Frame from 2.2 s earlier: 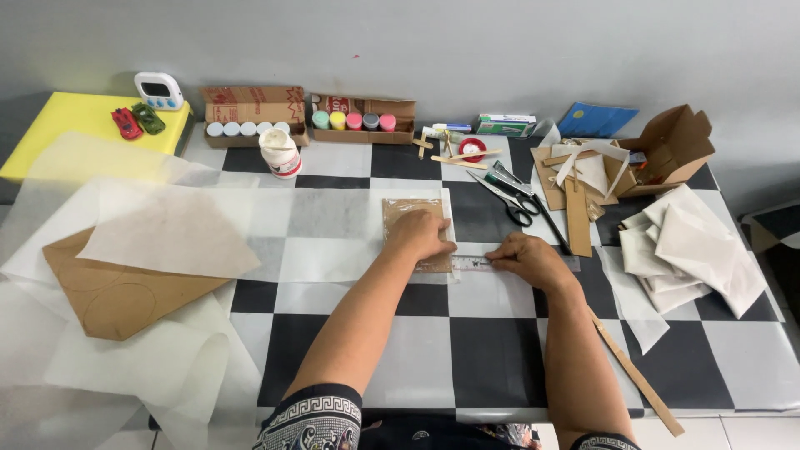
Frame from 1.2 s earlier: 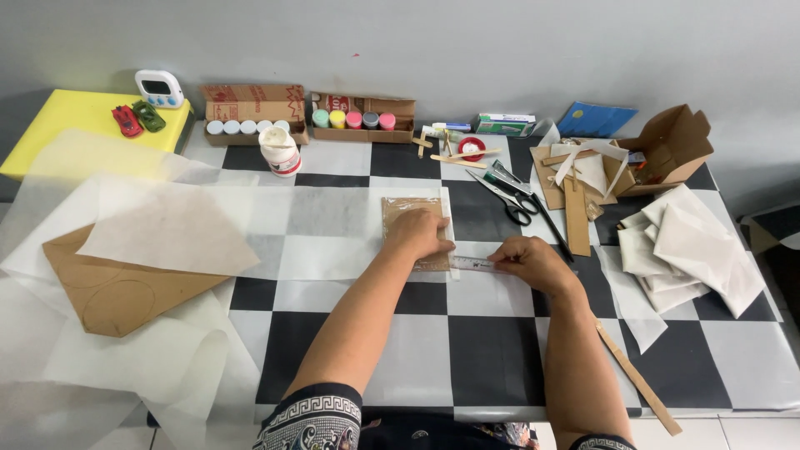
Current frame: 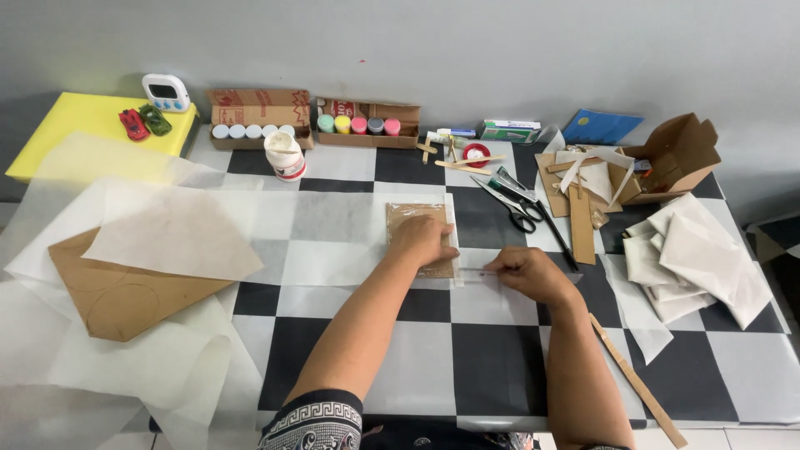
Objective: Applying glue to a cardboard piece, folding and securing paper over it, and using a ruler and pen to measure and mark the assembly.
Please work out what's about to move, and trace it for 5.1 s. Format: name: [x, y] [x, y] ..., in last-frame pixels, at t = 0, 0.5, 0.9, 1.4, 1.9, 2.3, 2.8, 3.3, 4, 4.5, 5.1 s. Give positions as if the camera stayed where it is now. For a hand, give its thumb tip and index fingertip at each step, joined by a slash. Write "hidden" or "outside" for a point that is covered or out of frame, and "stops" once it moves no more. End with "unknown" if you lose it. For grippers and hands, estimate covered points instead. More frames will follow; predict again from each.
clear plastic ruler: [518, 273] [507, 237] [506, 220] [505, 214] [506, 213] [503, 220] [522, 223] [514, 224] [511, 223] [517, 227] [517, 227]
left hand: [457, 251]/[452, 230] [462, 250]/[452, 229] [463, 252]/[452, 234] [463, 249]/[453, 233] [465, 250]/[451, 233] [461, 237]/[450, 225] [354, 226]/[350, 215] [365, 247]/[356, 224] [331, 254]/[325, 244] [454, 244]/[450, 245] [431, 230]/[435, 225]
right hand: [501, 274]/[485, 266] [487, 225]/[473, 213] [485, 207]/[469, 201] [486, 198]/[471, 194] [480, 204]/[465, 202] [482, 208]/[468, 200] [506, 201]/[496, 190] [489, 200]/[483, 194] [473, 212]/[468, 200] [483, 204]/[479, 199] [480, 203]/[481, 197]

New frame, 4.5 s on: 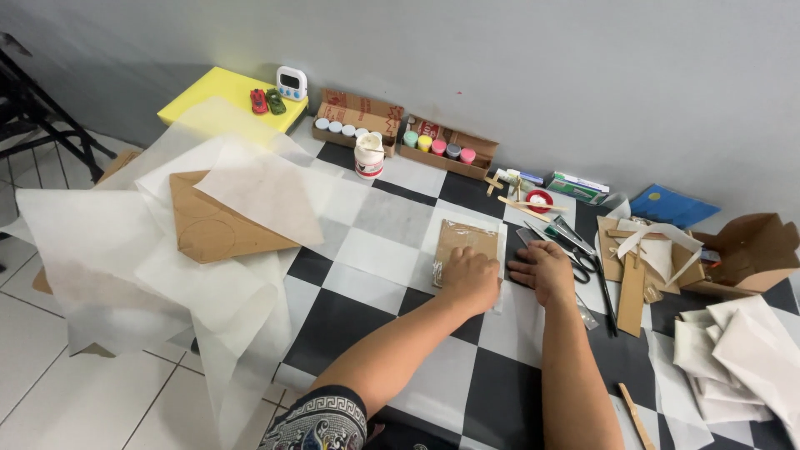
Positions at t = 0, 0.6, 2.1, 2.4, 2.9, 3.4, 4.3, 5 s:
small cardboard rectangle: [466, 256] [468, 261] [457, 250] [452, 249] [463, 256] [434, 233] [445, 246] [445, 249]
long translucent white paper strip: [346, 219] [346, 219] [352, 216] [352, 213] [355, 220] [347, 214] [372, 216] [371, 218]
left hand: [494, 276]/[490, 276] [476, 256]/[480, 254] [508, 258]/[479, 240] [489, 251]/[481, 245] [481, 231]/[470, 231] [428, 218]/[416, 217] [421, 238]/[409, 238] [420, 241]/[411, 239]
right hand: [531, 248]/[529, 243] [529, 247]/[531, 242] [515, 245]/[523, 235] [516, 241]/[520, 232] [517, 239]/[521, 234] [512, 242]/[515, 237] [475, 278]/[478, 256] [477, 276]/[479, 259]

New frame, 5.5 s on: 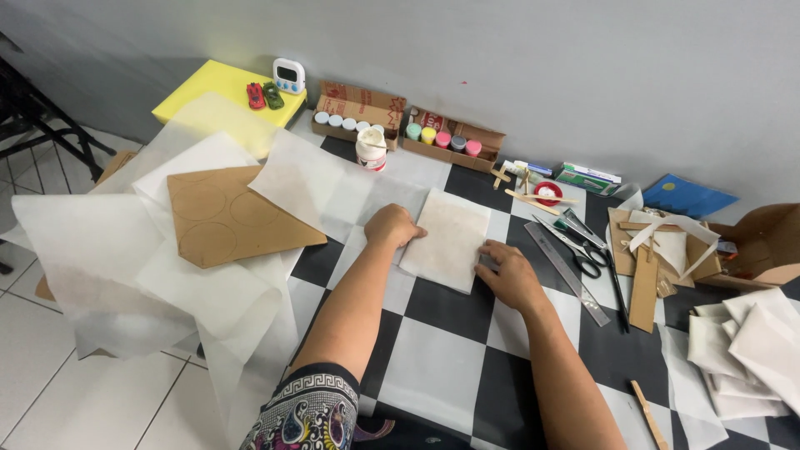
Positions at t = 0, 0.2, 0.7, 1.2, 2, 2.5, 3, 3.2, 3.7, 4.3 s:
small cardboard rectangle: [446, 241] [446, 242] [444, 238] [442, 237] [442, 238] [439, 237] [444, 239] [444, 239] [445, 235] [430, 263]
long translucent white paper strip: [370, 210] [370, 210] [369, 209] [367, 208] [363, 207] [361, 202] [364, 205] [365, 204] [368, 202] [390, 208]
right hand: [479, 269]/[482, 252] [479, 269]/[482, 251] [441, 274]/[450, 242] [439, 272]/[445, 246] [399, 251]/[420, 214] [423, 206]/[450, 176] [423, 242]/[447, 212] [472, 221]/[498, 204] [481, 238]/[468, 219] [450, 289]/[448, 282]

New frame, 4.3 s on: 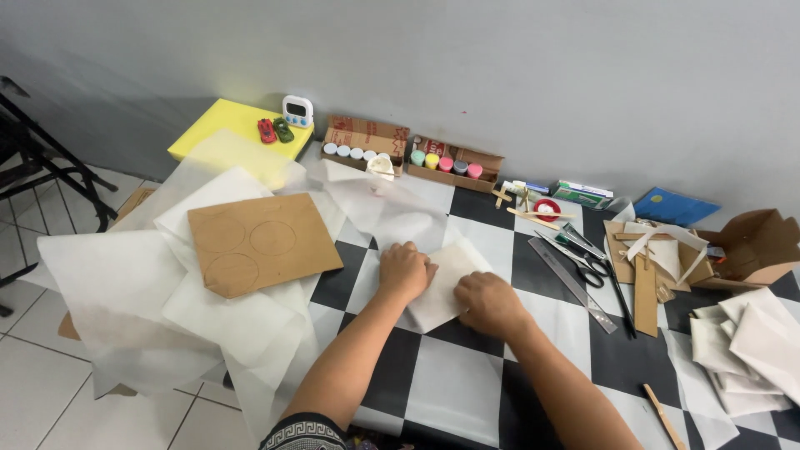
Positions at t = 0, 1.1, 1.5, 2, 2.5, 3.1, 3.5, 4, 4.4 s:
small cardboard rectangle: [444, 284] [408, 264] [410, 263] [411, 261] [409, 250] [410, 263] [409, 264] stops
long translucent white paper strip: [402, 233] [494, 287] stops
left hand: [432, 266]/[426, 263] [433, 286]/[420, 270] [448, 282]/[429, 249] [446, 277]/[429, 245] [433, 261]/[420, 233] [441, 268]/[433, 247] [442, 270]/[442, 250] [442, 271]/[444, 251] [448, 252]/[443, 231]
right hand: [465, 308]/[463, 301] [457, 291]/[463, 262] [455, 290]/[464, 262] [454, 290]/[463, 262] [454, 291]/[462, 262] [455, 293]/[463, 264] [456, 294]/[463, 264] [457, 303]/[466, 270] [465, 298]/[478, 265]

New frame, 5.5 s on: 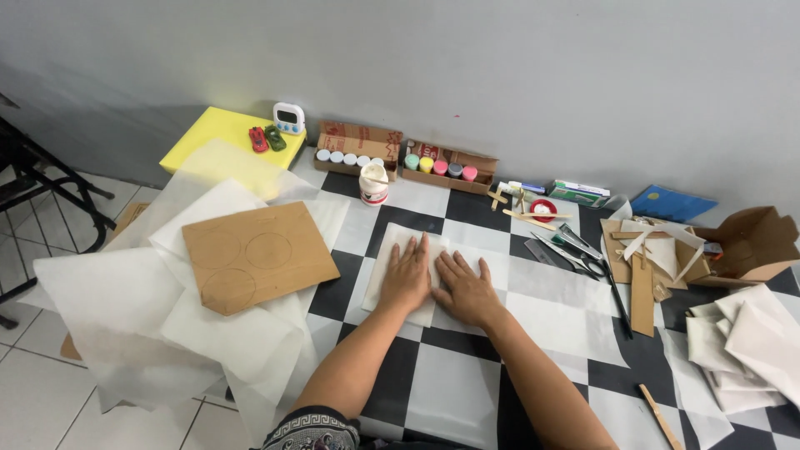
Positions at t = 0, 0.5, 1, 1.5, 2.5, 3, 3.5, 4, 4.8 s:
small cardboard rectangle: [402, 274] [403, 274] [401, 271] [404, 272] [406, 276] [397, 276] [396, 286] [397, 287] [406, 290]
black pen: [619, 300] [619, 300] [619, 300] [619, 300] [619, 300] [619, 300] [604, 278] [637, 255] [567, 253]
left hand: [424, 270]/[425, 234] [427, 272]/[430, 245] [439, 272]/[435, 248] [443, 275]/[424, 239] [439, 269]/[409, 238] [429, 271]/[431, 241] [429, 279]/[432, 248] [434, 285]/[429, 251] [445, 287]/[442, 260]
right hand: [429, 289]/[437, 260] [434, 265]/[447, 241] [451, 256]/[454, 237] [455, 257]/[457, 239] [507, 291]/[519, 272] [591, 282]/[593, 269] [602, 290]/[603, 281] [628, 279]/[640, 263] [530, 274]/[542, 266]

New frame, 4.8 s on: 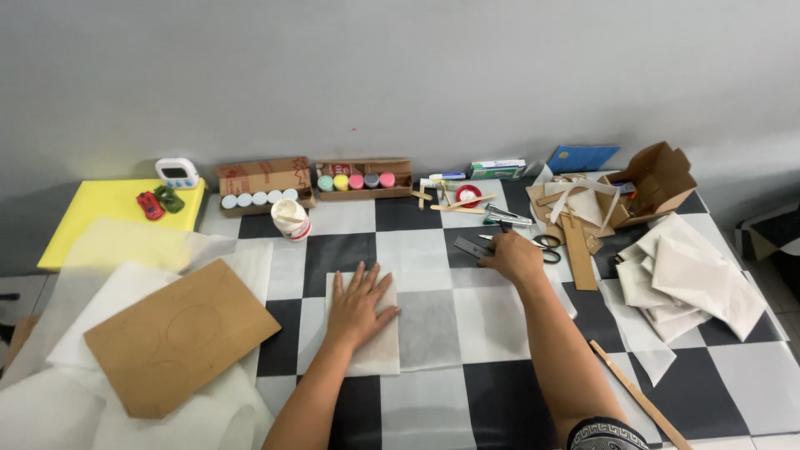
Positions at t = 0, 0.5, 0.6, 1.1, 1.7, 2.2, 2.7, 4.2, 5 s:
clear plastic ruler: [505, 267] [462, 232] [449, 256] [435, 312] [422, 318] [409, 320] [391, 332] stops
black pen: [508, 238] [480, 216] [470, 255] [448, 304] [441, 310] [426, 314] [422, 306] [437, 278] [426, 283]
left hand: [400, 308]/[391, 278] [406, 311]/[379, 275] [409, 315]/[380, 274] [389, 306]/[377, 269] [393, 306]/[380, 272] [403, 311]/[386, 280] [387, 306]/[379, 274] [399, 348]/[394, 287] [400, 351]/[395, 289]
right hand: [480, 264]/[490, 252] [471, 208]/[471, 217] [447, 234]/[446, 232] [434, 288]/[431, 290] [426, 289]/[422, 296] [410, 290]/[408, 294] [425, 288]/[412, 269] [418, 268]/[416, 261] [411, 275]/[407, 272]

